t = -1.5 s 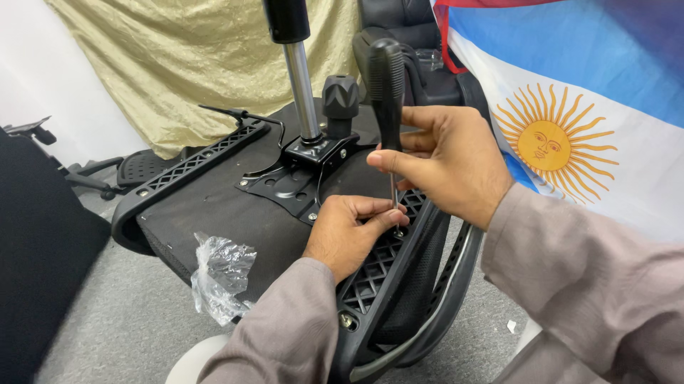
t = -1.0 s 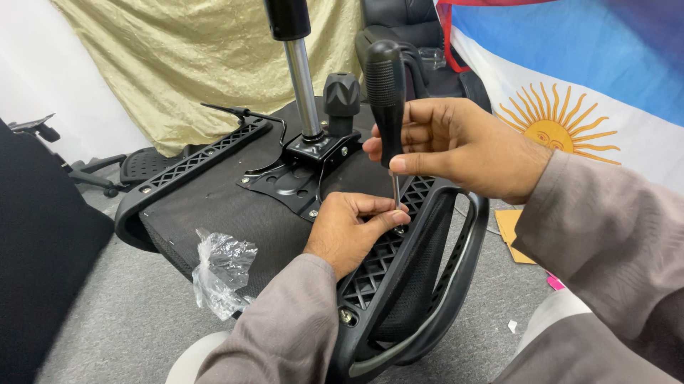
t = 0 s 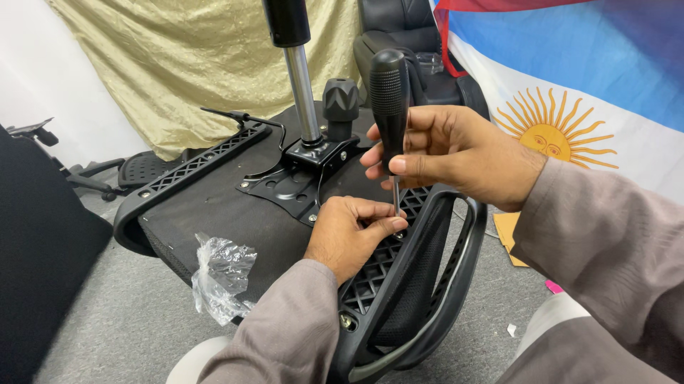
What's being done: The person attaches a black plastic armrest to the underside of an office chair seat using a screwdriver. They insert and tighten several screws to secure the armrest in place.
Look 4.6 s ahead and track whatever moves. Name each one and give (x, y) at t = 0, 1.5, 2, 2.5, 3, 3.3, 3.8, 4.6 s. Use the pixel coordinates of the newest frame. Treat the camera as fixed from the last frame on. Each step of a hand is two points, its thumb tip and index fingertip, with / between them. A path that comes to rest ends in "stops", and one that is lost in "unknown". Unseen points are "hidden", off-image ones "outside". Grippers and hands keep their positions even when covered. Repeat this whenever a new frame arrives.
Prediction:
black-handled screwdriver: (392, 130) (404, 132) (410, 134) (406, 132) (411, 130) (429, 98) (446, 100) (452, 89)
black office chair with lattice armrests: (294, 205) (294, 205) (294, 205) (294, 205) (294, 205) (294, 205) (296, 205) (313, 195)
left hand: (403, 225)/(404, 216) (405, 225)/(404, 214) (403, 225)/(405, 215) (403, 226)/(405, 216) (404, 226)/(404, 215) (414, 255)/(387, 216) (388, 282)/(368, 249) (438, 181)/(436, 173)
right hand: (397, 165)/(370, 140) (390, 172)/(396, 136) (395, 175)/(392, 149) (411, 167)/(389, 139) (407, 164)/(396, 133) (425, 129)/(408, 108) (440, 129)/(424, 106) (447, 125)/(438, 91)

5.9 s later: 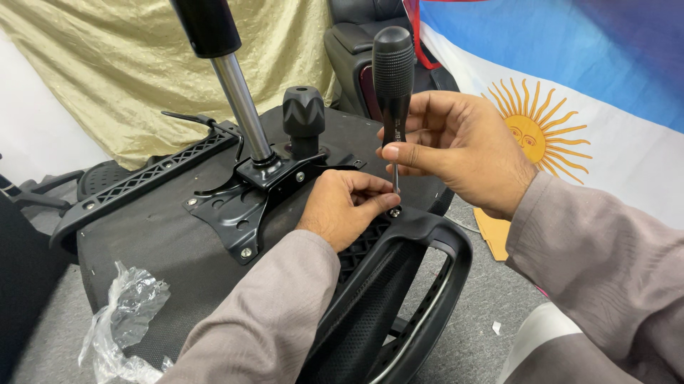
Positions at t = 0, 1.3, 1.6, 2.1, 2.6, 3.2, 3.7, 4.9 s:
black-handled screwdriver: (394, 110) (404, 107) (398, 110) (378, 116) (389, 113) (392, 115) (402, 114) (397, 109)
right hand: (391, 151)/(385, 119) (396, 148)/(387, 121) (395, 150)/(383, 123) (385, 155)/(375, 128) (391, 150)/(374, 124) (389, 156)/(381, 131) (387, 159)/(386, 133) (386, 157)/(392, 125)

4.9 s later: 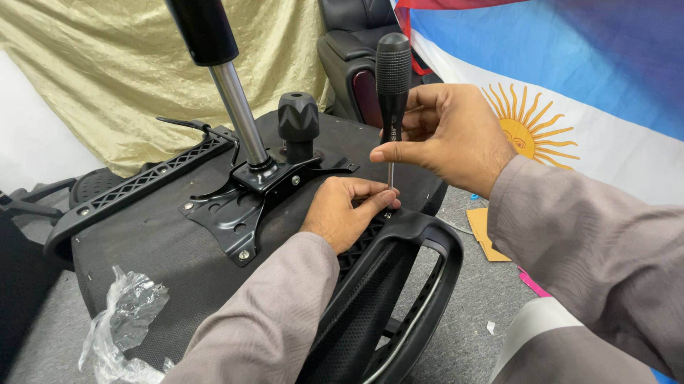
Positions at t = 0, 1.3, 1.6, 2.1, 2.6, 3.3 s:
black-handled screwdriver: (392, 113) (374, 126) (379, 119) (383, 120) (380, 126) (376, 118)
right hand: (382, 159)/(387, 129) (380, 160)/(361, 138) (382, 151)/(367, 129) (375, 156)/(362, 128) (383, 162)/(367, 138) (381, 159)/(373, 127)

